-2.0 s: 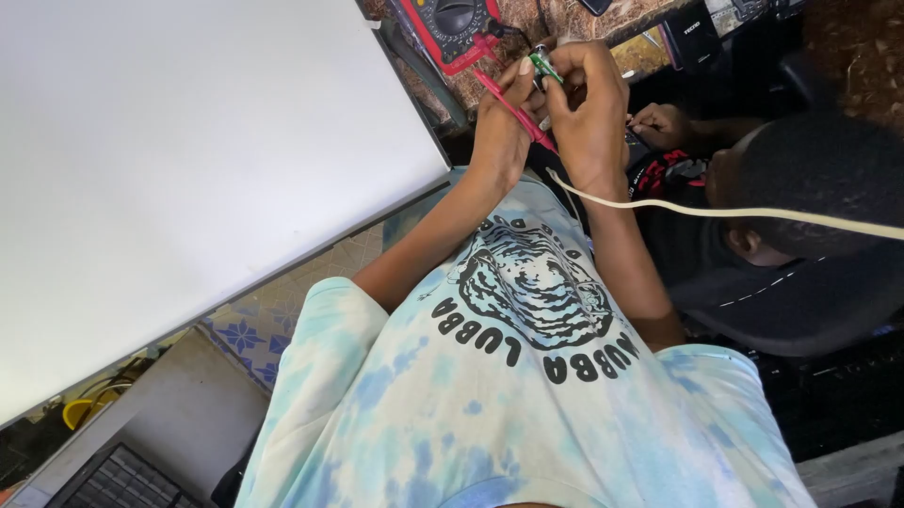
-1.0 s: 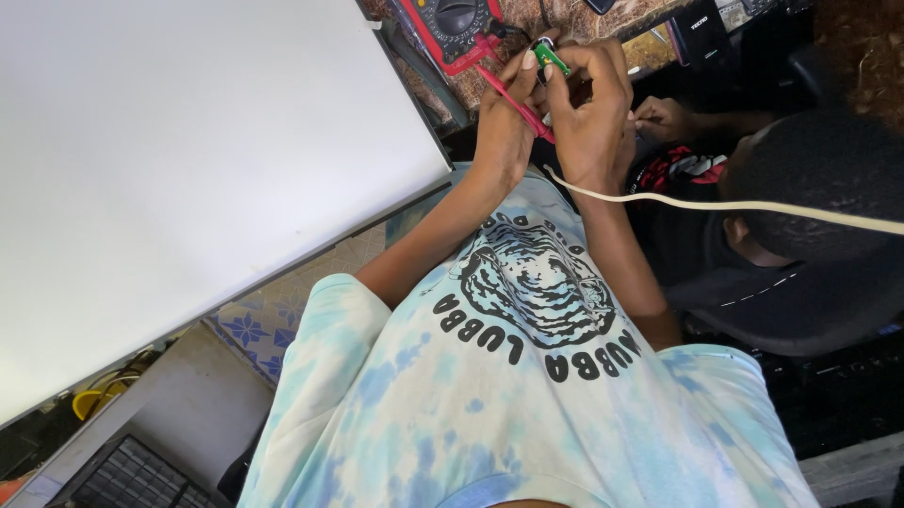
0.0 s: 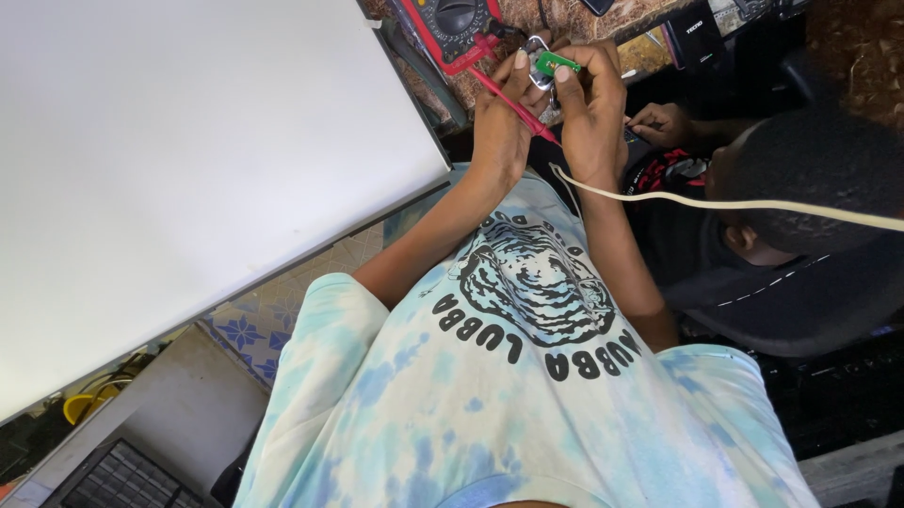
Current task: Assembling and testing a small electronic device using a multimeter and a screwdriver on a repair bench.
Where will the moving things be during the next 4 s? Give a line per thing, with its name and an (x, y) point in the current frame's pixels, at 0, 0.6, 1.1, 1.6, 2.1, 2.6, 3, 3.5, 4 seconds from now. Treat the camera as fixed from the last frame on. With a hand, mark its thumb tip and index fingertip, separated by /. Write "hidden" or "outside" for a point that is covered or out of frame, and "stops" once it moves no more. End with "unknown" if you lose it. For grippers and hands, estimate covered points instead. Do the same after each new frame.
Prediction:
small green circuit board: (555, 65) (572, 79) (562, 100) (567, 97) (566, 76) (566, 79) (562, 77) (562, 63) (548, 54)
left hand: (525, 60)/(539, 42) (523, 61)/(535, 55) (534, 62)/(541, 60) (538, 61)/(544, 58) (536, 62)/(539, 54) (544, 64)/(552, 57) (543, 63)/(553, 54) (536, 59)/(545, 43) (528, 54)/(549, 39)
right hand: (562, 64)/(553, 61) (579, 83)/(564, 71) (559, 103)/(554, 90) (568, 97)/(560, 88) (570, 79)/(566, 69) (573, 80)/(567, 80) (564, 79)/(565, 69) (563, 66)/(567, 62) (543, 62)/(552, 51)

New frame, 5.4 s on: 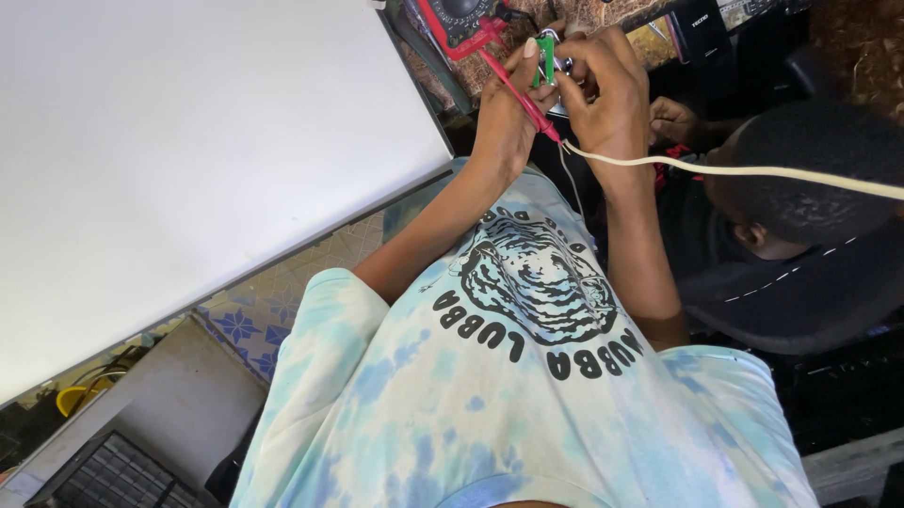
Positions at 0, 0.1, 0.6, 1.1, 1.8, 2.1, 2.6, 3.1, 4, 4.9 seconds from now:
left hand: (532, 51)/(546, 40) (532, 51)/(540, 40) (538, 53)/(557, 41) (533, 50)/(550, 37) (538, 50)/(559, 41) (536, 51)/(557, 47) (535, 46)/(537, 69) (546, 48)/(559, 36) (550, 57)/(553, 32) (535, 57)/(551, 50)
right hand: (556, 69)/(555, 55) (557, 71)/(558, 58) (562, 65)/(567, 64) (594, 68)/(576, 73) (551, 76)/(567, 51) (556, 80)/(567, 54) (563, 69)/(573, 34) (558, 78)/(564, 42) (587, 63)/(588, 58) (543, 62)/(548, 56)

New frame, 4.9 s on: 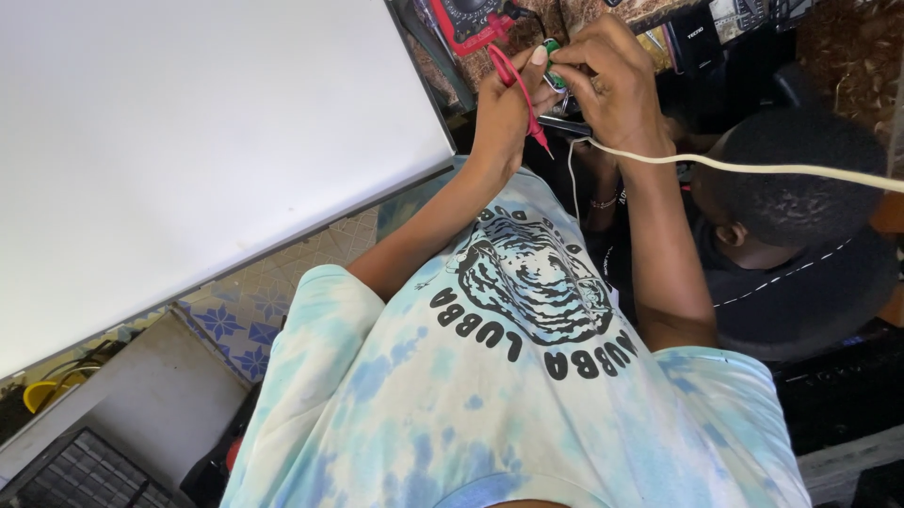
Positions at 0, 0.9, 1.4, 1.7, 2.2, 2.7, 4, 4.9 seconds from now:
small green circuit board: (554, 68) (564, 45) (563, 49) (564, 49) (562, 49) (566, 49) (568, 60) (571, 56)
small white plastic charger housing: (552, 66) (564, 44) (561, 46) (564, 48) (561, 49) (565, 50) (564, 58) (568, 57)
left hand: (543, 57)/(558, 51) (542, 45)/(562, 33) (537, 45)/(558, 37) (538, 45)/(561, 19) (533, 45)/(557, 23) (537, 47)/(559, 29) stops
right hand: (552, 62)/(556, 56) (561, 82)/(564, 39) (562, 70)/(563, 36) (563, 72)/(565, 38) (563, 72)/(564, 36) (566, 72)/(568, 36) (601, 56)/(593, 49) (593, 52)/(591, 54)

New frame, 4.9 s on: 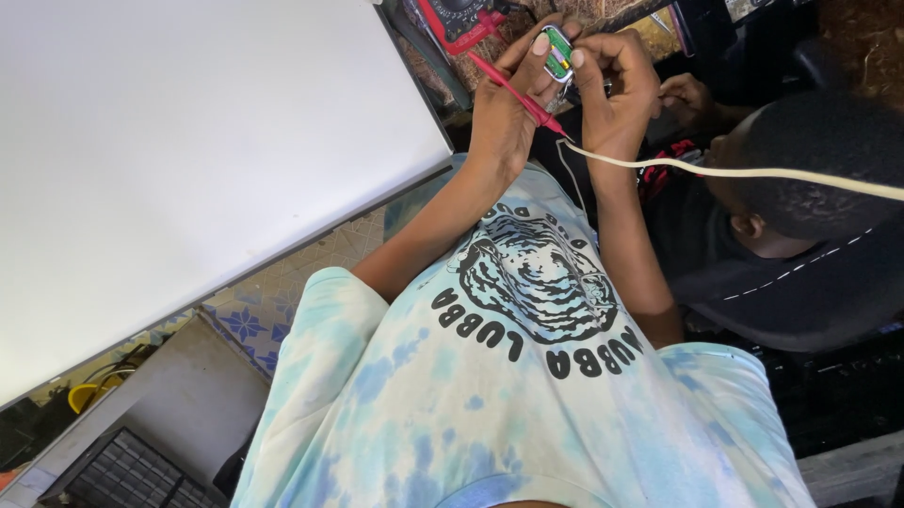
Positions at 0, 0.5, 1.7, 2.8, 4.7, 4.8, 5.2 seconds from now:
small green circuit board: (558, 54) (550, 57) (550, 58) (574, 5) hidden outside outside
small white plastic charger housing: (557, 54) (552, 56) (547, 56) (530, 57) (539, 72) stops
red multimeter probe: (521, 97) (516, 99) (517, 98) (502, 102) (509, 109) stops
left hand: (542, 53)/(552, 24) (537, 52)/(547, 26) (531, 56)/(544, 31) (508, 49)/(520, 35) (520, 65)/(533, 51) stops
right hand: (579, 49)/(578, 50) (570, 52)/(573, 50) (549, 74)/(563, 65) (584, 11)/(588, 18) unknown

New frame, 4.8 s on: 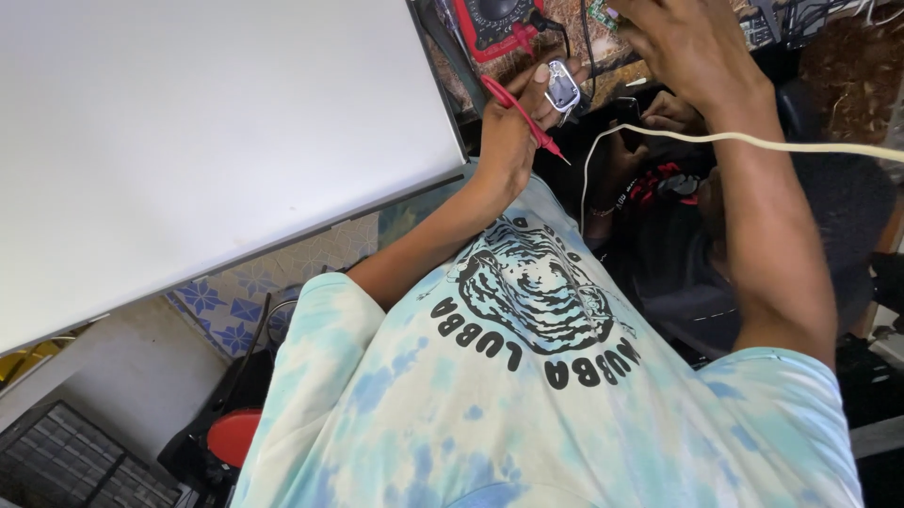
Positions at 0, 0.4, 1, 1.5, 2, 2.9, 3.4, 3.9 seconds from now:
right hand: (628, 27)/(614, 2) (627, 26)/outside (621, 18)/(613, 5) (615, 17)/(611, 5) (623, 9)/outside (621, 35)/outside (623, 21)/(610, 2) (624, 26)/outside

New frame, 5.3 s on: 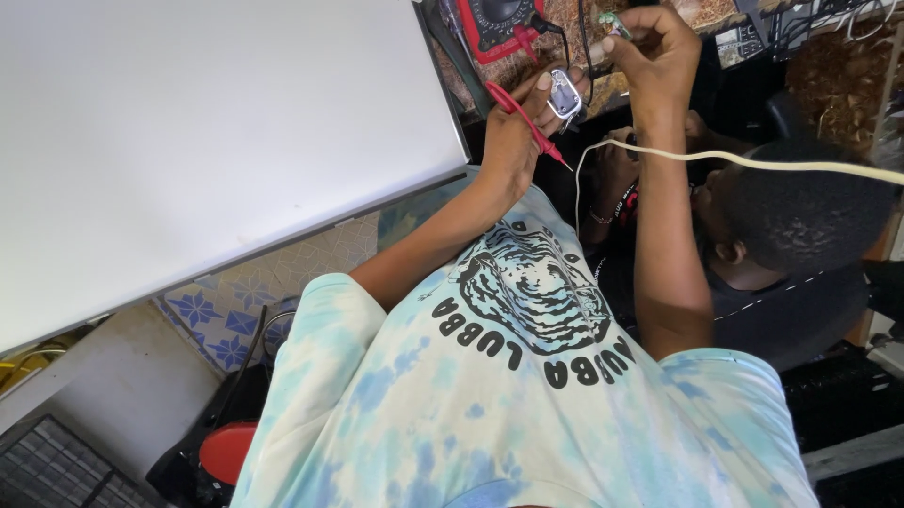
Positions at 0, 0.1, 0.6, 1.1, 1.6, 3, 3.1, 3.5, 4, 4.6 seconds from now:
small green circuit board: (614, 25) (618, 27) (612, 50) (615, 53) (609, 61) (582, 74) (580, 75) (565, 70) (563, 72) (572, 70)
small white plastic charger housing: (564, 95) (565, 95) (564, 90) (566, 91) (568, 88) (564, 79) (563, 81) (559, 77) (562, 71) (571, 70)
left hand: (547, 82)/(558, 69) (548, 81)/(561, 68) (549, 80)/(557, 68) (551, 79)/(558, 65) (553, 79)/(562, 64) (549, 68)/(561, 57) (549, 66)/(561, 59) (543, 67)/(562, 54) (547, 66)/(561, 52) (550, 62)/(564, 40)
right hand: (601, 38)/(619, 28) (605, 40)/(624, 30) (606, 62)/(612, 41) (606, 64)/(614, 45) (597, 68)/(609, 63) (590, 81)/(589, 61) (582, 82)/(587, 66) (564, 83)/(568, 72) (554, 88)/(568, 63) (569, 84)/(587, 55)

